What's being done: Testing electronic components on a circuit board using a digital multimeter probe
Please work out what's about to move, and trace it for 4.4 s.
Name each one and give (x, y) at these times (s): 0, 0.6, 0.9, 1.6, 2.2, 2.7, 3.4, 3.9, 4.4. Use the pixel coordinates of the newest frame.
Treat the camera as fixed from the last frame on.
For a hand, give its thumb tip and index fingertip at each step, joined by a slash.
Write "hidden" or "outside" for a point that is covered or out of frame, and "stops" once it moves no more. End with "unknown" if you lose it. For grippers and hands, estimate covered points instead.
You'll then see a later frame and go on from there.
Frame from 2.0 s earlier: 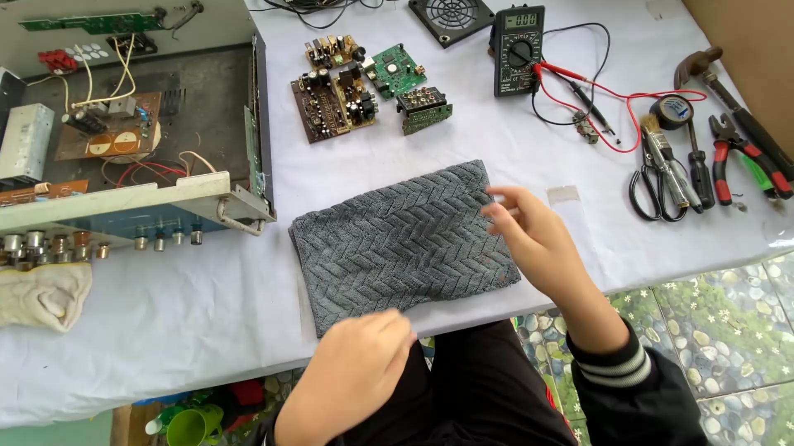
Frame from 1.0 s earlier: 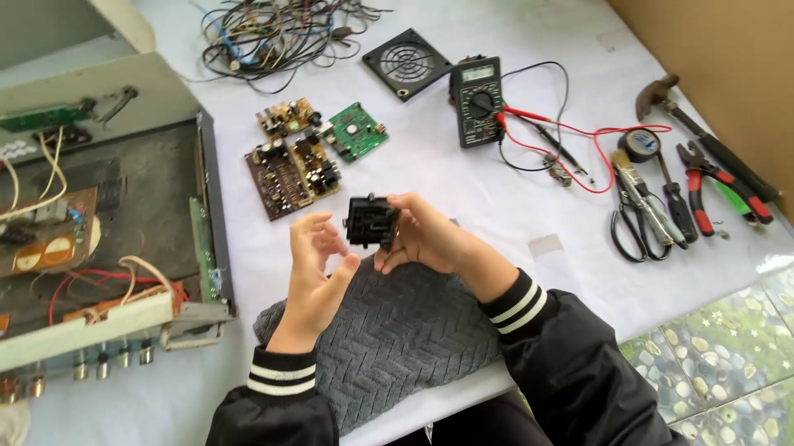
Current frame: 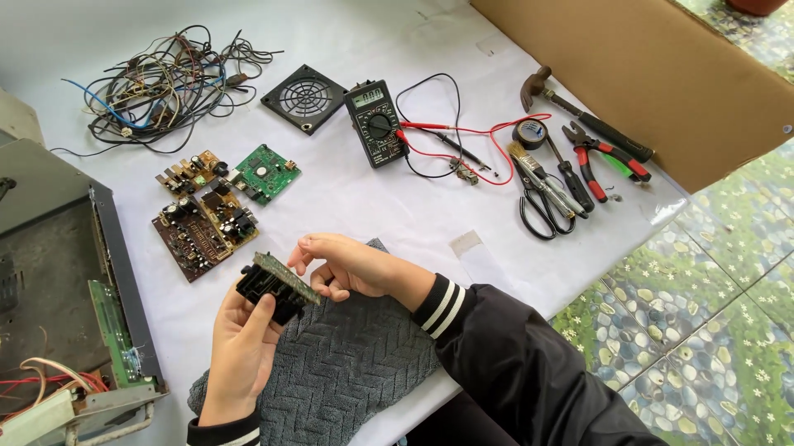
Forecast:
black connector block with circuit board: (277, 289) (313, 327) (316, 324) (315, 319) (309, 319) (279, 306) (284, 303) stops
black-handled scissors: (540, 203) (540, 203) (530, 208) (510, 217) (446, 270) (414, 239) (431, 242) stops
small paintbrush: (530, 167) (530, 167) (530, 167) (524, 179) (420, 231) (367, 207) (393, 204) stops
clear tester screwdriver: (557, 199) (557, 199) (541, 201) (513, 205) (433, 256) (386, 214) (415, 191) stops
left hand: (268, 296)/(271, 270) (303, 304)/(324, 295) (300, 300)/(333, 289) (298, 297)/(332, 285) (282, 289)/(327, 278) (233, 279)/(290, 260) (252, 278)/(298, 264) stops
right hand: (298, 243)/(294, 268) (319, 229)/(336, 275) (503, 198)/(502, 189) (522, 229)/(525, 211) (458, 271)/(452, 258) (408, 218)/(403, 205) (428, 203)/(433, 194) (494, 196)/(499, 172) (591, 189)/(594, 173)

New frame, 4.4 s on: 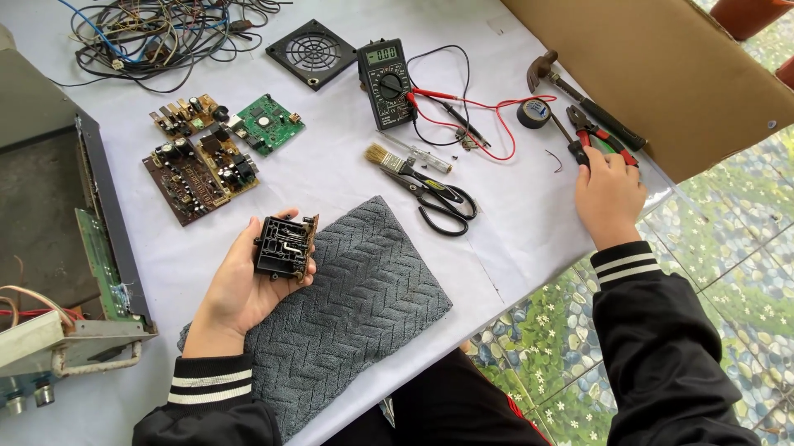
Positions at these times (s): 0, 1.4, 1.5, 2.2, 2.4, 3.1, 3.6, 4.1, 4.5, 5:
black multimeter probe: (464, 123) (462, 127) (462, 120) (513, 108) (504, 116) (482, 129) (486, 132) (491, 145) (496, 156) (502, 172)
red multimeter probe: (435, 94) (435, 94) (435, 94) (435, 94) (435, 94) (435, 94) (454, 107) (461, 111) (470, 140) (464, 143)
right hand: (584, 169)/(587, 155) (472, 138)/(474, 120) (476, 130)/(477, 119) (537, 101)/(543, 93) (535, 115)/(532, 110) (481, 123)/(481, 127) (504, 119)/(486, 128) (491, 122)/(487, 108) (496, 130)/(506, 105) (482, 129)/(496, 121)

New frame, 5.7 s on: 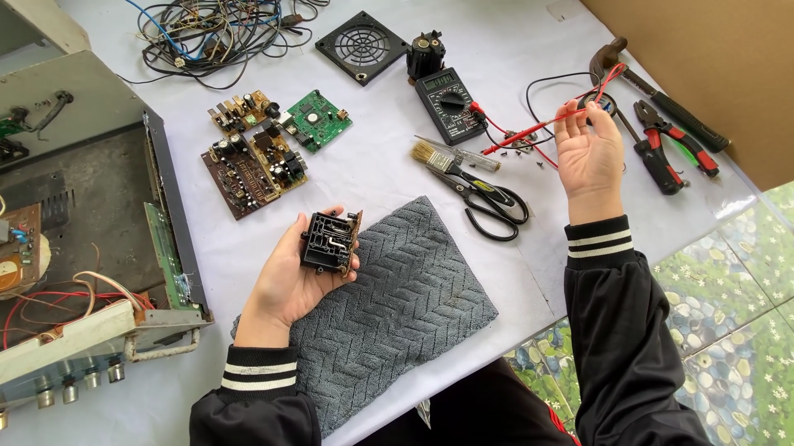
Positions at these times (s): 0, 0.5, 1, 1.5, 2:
black connector block with circuit board: (331, 242) (331, 242) (318, 242) (316, 234) (311, 237)
red multimeter probe: (517, 136) (503, 139) (551, 103) (359, 174) (363, 179)
left hand: (304, 215)/(346, 209) (307, 218)/(343, 208) (291, 212)/(328, 203) (276, 211)/(321, 198) (281, 215)/(313, 207)
right hand: (592, 107)/(592, 106) (516, 131)/(519, 122) (563, 97)/(562, 86) (352, 177)/(352, 175) (360, 178)/(355, 157)

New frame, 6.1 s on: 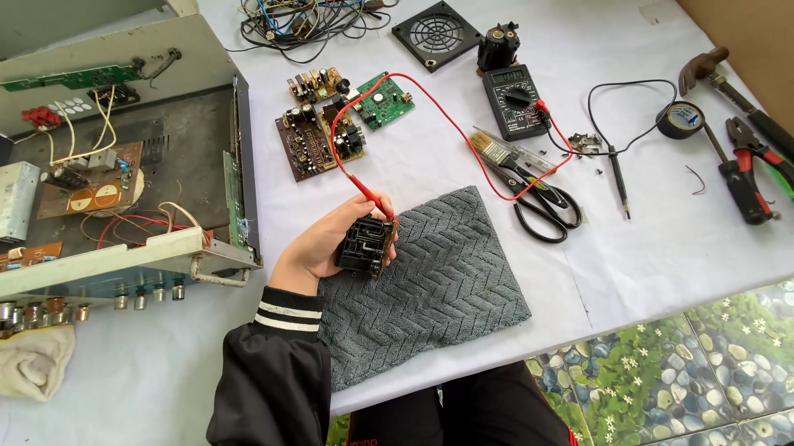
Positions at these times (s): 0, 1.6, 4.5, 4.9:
red multimeter probe: (371, 197) (372, 196) (368, 187) (356, 185)
left hand: (375, 205)/(390, 211) (378, 203)/(396, 211) (376, 197)/(391, 203) (362, 193)/(378, 197)

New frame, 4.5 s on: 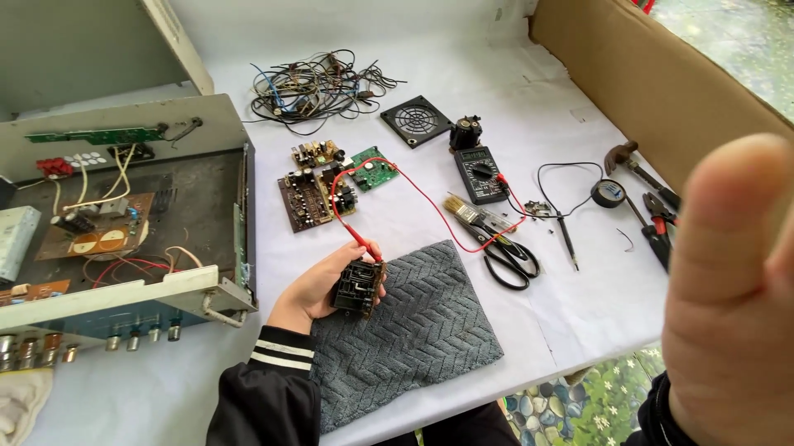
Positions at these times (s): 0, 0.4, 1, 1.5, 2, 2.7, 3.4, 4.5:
black connector block with circuit board: (359, 287) (351, 284) (358, 296) (356, 263) (349, 257) (352, 262) stops
red multimeter probe: (359, 239) (349, 237) (372, 242) (407, 231) (401, 246) (404, 260) stops
left hand: (365, 248)/(378, 253) (354, 243)/(367, 248) (370, 253)/(387, 262) (336, 232)/(350, 219) (323, 225)/(347, 221) (353, 243)/(370, 228) (355, 248)/(374, 240) (363, 246)/(371, 245)

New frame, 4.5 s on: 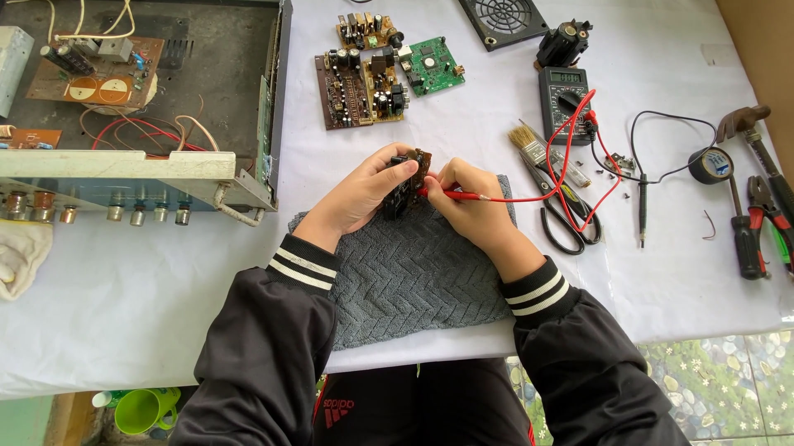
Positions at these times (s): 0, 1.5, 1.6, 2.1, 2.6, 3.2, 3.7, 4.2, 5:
black connector block with circuit board: (406, 182) (399, 178) (399, 178) (392, 172) (394, 173) (392, 173) (387, 168) (383, 164) (387, 150)
red multimeter probe: (453, 195) (454, 189) (454, 184) (455, 185) (454, 183) (455, 177) (455, 174) (462, 171) (473, 151)
left hand: (419, 164)/(426, 165) (400, 149)/(420, 155) (399, 147)/(421, 155) (389, 130)/(398, 151) (393, 135)/(403, 152) (391, 138)/(409, 149) (380, 134)/(398, 144) (366, 124)/(388, 138) (372, 127)/(379, 131)
right hand: (427, 182)/(443, 194) (433, 178)/(444, 190) (438, 172)/(450, 186) (433, 174)/(445, 186) (427, 176)/(439, 187) (428, 174)/(439, 180) (429, 169)/(443, 177) (438, 160)/(456, 173) (481, 138)/(465, 150)

